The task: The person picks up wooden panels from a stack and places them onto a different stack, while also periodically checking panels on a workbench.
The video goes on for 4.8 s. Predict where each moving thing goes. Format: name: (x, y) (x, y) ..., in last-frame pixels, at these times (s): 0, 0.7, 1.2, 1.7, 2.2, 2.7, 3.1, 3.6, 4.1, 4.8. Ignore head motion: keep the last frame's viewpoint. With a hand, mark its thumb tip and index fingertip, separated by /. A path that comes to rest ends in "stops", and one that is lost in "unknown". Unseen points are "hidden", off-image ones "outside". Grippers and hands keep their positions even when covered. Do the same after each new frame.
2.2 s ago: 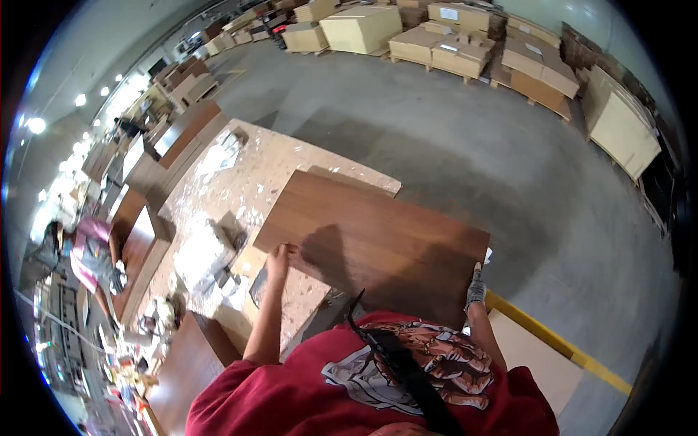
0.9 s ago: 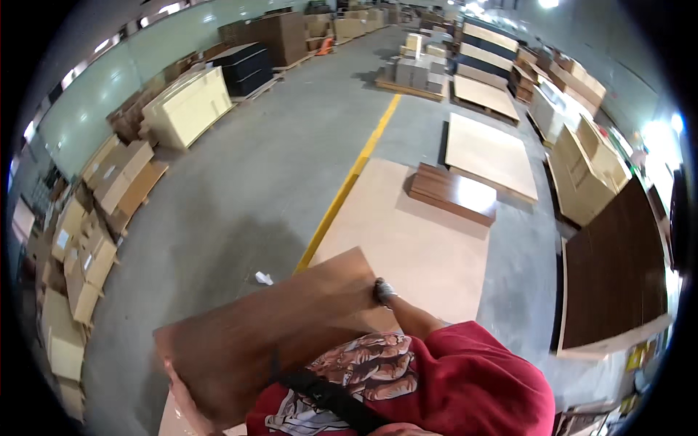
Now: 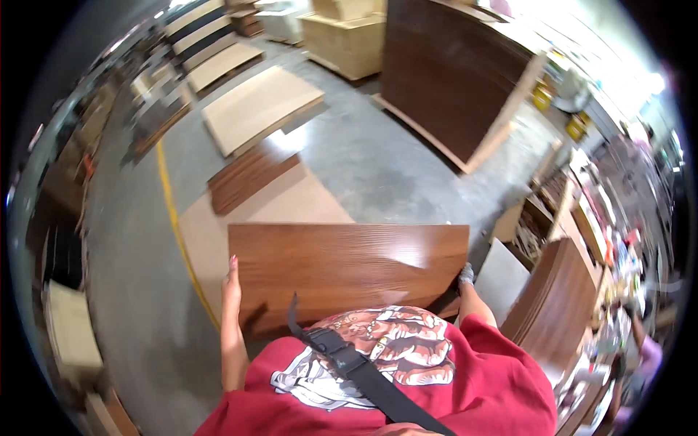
brown wood-grain panels: (349, 272) (380, 237) (425, 213) (422, 181) (386, 131) (337, 103) (309, 98) (312, 105) (303, 135) (287, 160)
left hand: (229, 261)/(230, 266) (280, 194)/(281, 205) (352, 159)/(343, 177) (352, 134)/(348, 153) (316, 94)/(313, 111) (269, 71)/(269, 97) (251, 65)/(251, 92) (244, 77)/(253, 105) (224, 141)/(237, 168) (213, 188)/(218, 209)
right hand: (459, 259)/(450, 260) (484, 261)/(474, 267) (501, 242)/(492, 245) (497, 205)/(489, 207) (468, 142)/(460, 146) (397, 100)/(397, 107) (359, 93)/(357, 101) (360, 90)/(357, 99) (349, 108)/(352, 117) (342, 124)/(345, 133)

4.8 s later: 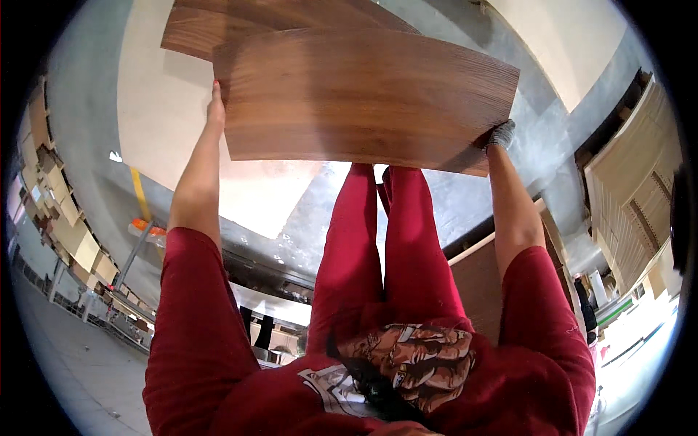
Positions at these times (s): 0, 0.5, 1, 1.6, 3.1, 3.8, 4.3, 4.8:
brown wood-grain panels: (363, 96) (367, 87) (351, 81) (341, 76) (327, 50) (312, 50) (291, 56) (309, 48)
left hand: (213, 82)/(223, 93) (225, 64)/(233, 74) (213, 96)/(215, 108) (236, 106)/(249, 105) (246, 69)/(249, 68) (227, 58)/(232, 59) (297, 104)/(304, 111) (345, 105)/(350, 115)
right hand: (510, 117)/(498, 121) (511, 110)/(498, 103) (503, 102)/(491, 97) (495, 109)/(483, 103) (447, 97)/(426, 95) (417, 75)/(401, 85) (422, 40)/(440, 47) (420, 27)/(424, 34)

